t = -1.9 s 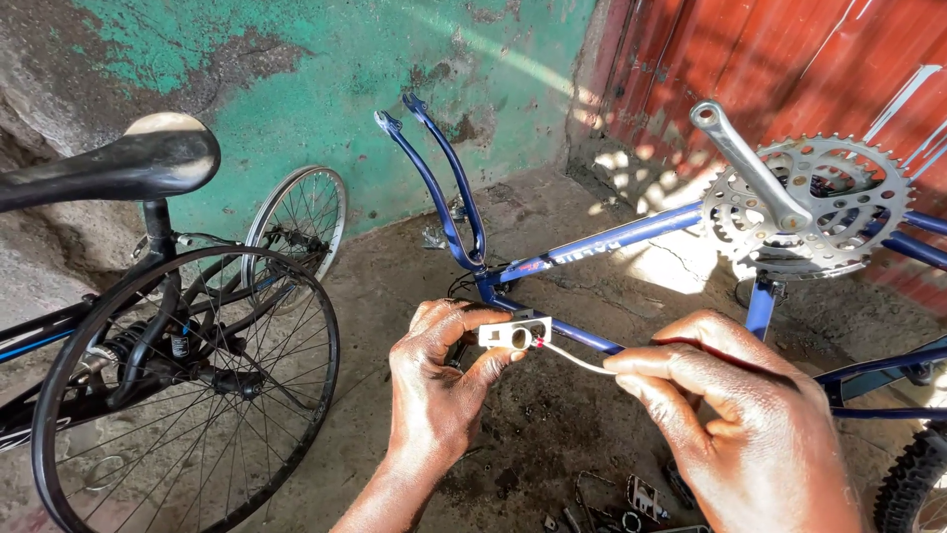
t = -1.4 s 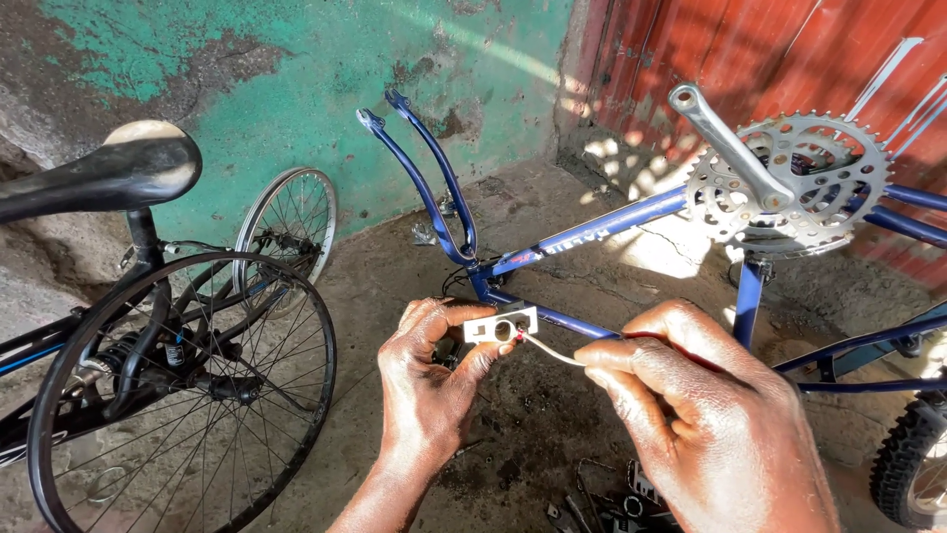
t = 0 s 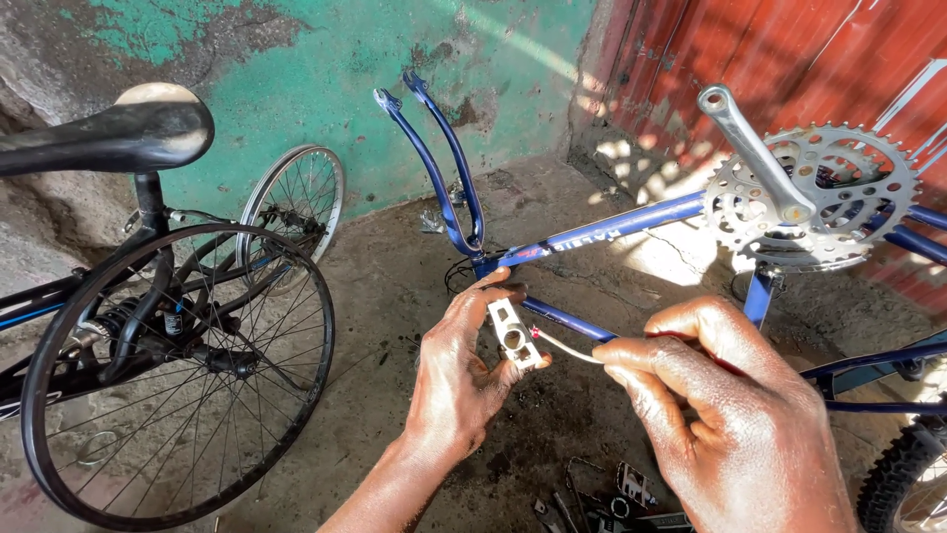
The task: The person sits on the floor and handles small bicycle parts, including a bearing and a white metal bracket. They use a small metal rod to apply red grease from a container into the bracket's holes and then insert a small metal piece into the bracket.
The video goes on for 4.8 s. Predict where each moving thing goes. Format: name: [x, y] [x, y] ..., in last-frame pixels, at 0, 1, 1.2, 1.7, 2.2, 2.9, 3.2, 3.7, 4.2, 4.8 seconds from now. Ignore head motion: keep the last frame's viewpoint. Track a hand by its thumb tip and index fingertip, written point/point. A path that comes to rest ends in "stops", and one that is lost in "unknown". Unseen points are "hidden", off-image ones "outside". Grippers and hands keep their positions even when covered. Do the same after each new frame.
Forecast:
white metal pedal bracket: [513, 336] [529, 350] stops
thin metal rod: [568, 349] [552, 368] hidden hidden hidden hidden hidden hidden hidden hidden
left hand: [542, 363]/[520, 303] [520, 383]/[534, 311] [517, 386]/[535, 314] [512, 386]/[535, 319] [516, 386]/[536, 317] stops
right hand: [623, 380]/[611, 363] [590, 393]/[568, 374] [590, 392]/[570, 368] [585, 389]/[571, 377] [586, 390]/[570, 376] [584, 385]/[567, 373] [588, 383]/[571, 369] [578, 390]/[561, 385] [591, 385]/[578, 376] [587, 389]/[570, 379]

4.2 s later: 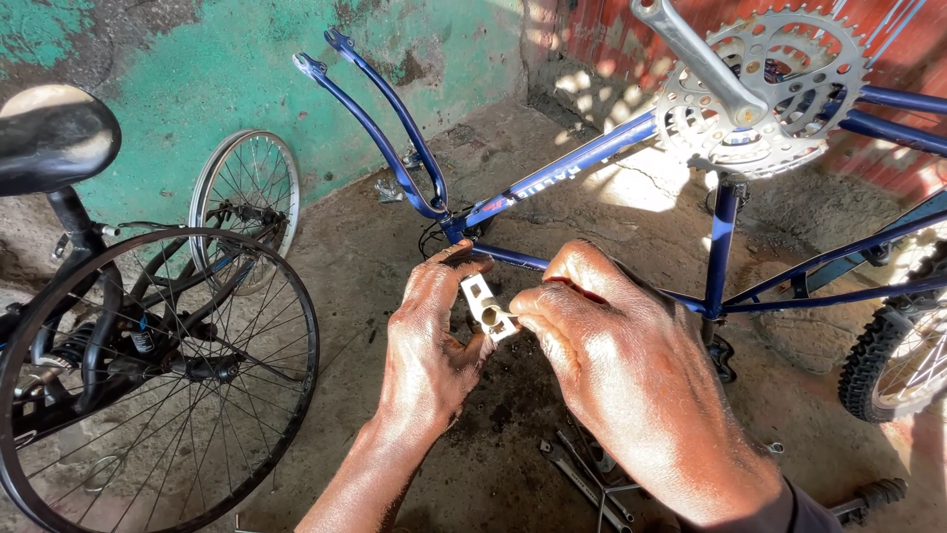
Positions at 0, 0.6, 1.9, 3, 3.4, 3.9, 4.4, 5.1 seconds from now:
white metal pedal bracket: [488, 309] [490, 310] [487, 308] [475, 293] [415, 276] [414, 275] [433, 281] [452, 291]
thin metal rod: hidden hidden hidden [512, 277] [533, 249] [484, 280] [473, 290] hidden
left hand: [482, 345]/[487, 270] [484, 346]/[489, 271] [494, 340]/[485, 266] [518, 318]/[473, 291] [404, 263]/[431, 253] [344, 259]/[430, 246] [358, 258]/[452, 248] [377, 268]/[471, 255]
right hand: [542, 332]/[526, 325] [539, 337]/[518, 330] [526, 326]/[514, 323] [558, 282]/[552, 274] [582, 255]/[571, 243] [533, 287]/[525, 271] [505, 309]/[506, 293] [495, 319]/[488, 297]

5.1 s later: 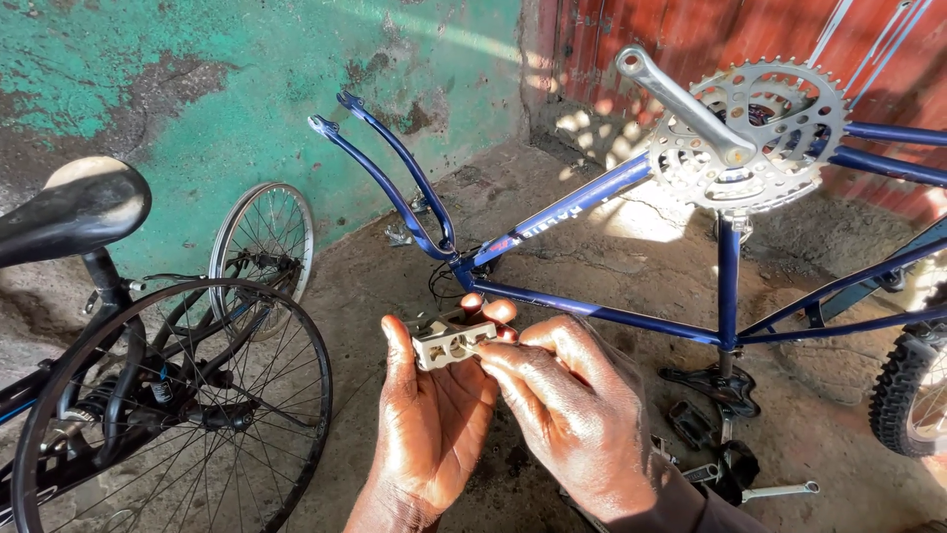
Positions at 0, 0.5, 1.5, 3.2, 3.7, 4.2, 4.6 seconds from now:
white metal pedal bracket: [454, 342] [448, 345] [481, 399] [495, 412] stops
left hand: [382, 322]/[471, 306] [389, 331]/[463, 298] [519, 442]/[479, 335] [525, 458]/[494, 339] [534, 450]/[493, 340] [530, 440]/[494, 335] [534, 442]/[497, 339]

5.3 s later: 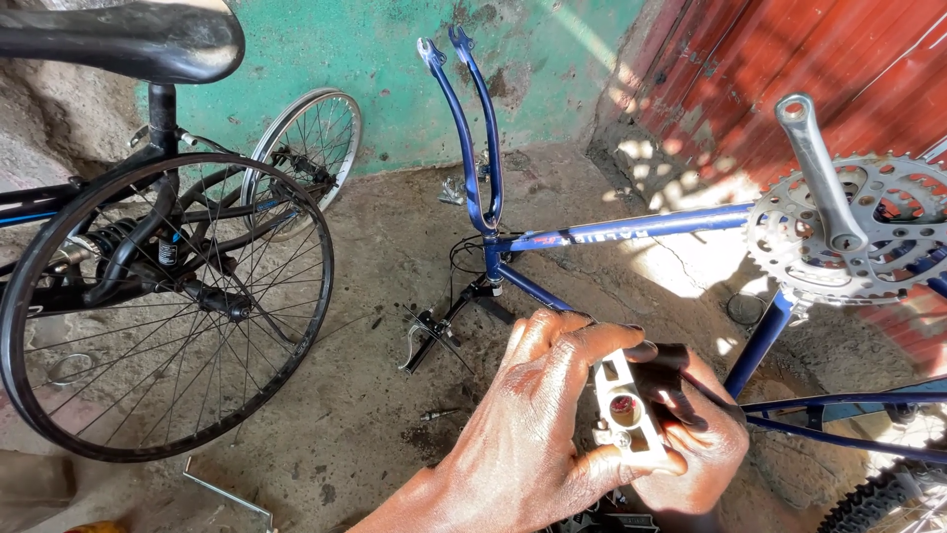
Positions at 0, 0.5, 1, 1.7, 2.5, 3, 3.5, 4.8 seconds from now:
white metal pedal bracket: [626, 409] [627, 410] [625, 410] [622, 403] [627, 406] [589, 322] [688, 416] [698, 518]
left hand: [669, 469]/[634, 347] [671, 469]/[639, 361] [667, 461]/[630, 350] [661, 453]/[629, 341] [665, 454]/[638, 342] [617, 329]/[591, 276] [703, 397]/[695, 408] [717, 522]/[680, 497]
right hand: [610, 414]/[630, 361] [611, 403]/[632, 369] [613, 396]/[636, 363] [640, 392]/[623, 357] [591, 414]/[600, 379] [673, 380]/[659, 362] outside outside

